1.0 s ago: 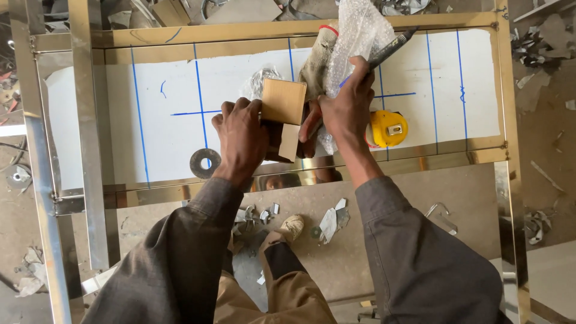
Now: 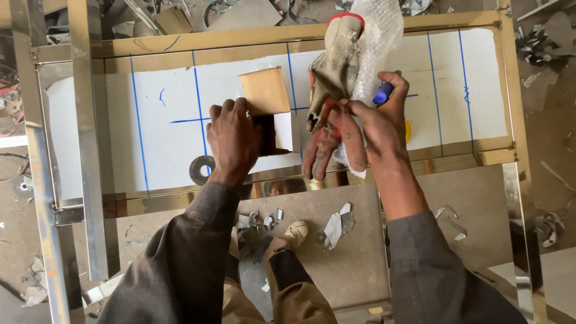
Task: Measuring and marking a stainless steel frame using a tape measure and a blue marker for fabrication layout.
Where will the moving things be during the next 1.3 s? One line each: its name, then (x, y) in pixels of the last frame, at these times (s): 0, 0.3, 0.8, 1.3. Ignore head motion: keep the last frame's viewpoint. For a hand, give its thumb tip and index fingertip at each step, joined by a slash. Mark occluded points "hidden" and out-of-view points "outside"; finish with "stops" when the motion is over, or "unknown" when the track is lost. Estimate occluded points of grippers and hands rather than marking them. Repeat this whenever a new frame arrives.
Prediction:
work glove and bubble wrap bundle: (347, 86) (396, 80) (510, 101) (506, 109)
blue-capped marker: (385, 91) (452, 70) (566, 90) (570, 88)
right hand: (347, 99)/(381, 77) (399, 97)/(445, 55) (515, 111)/(563, 80) (523, 107)/(549, 90)

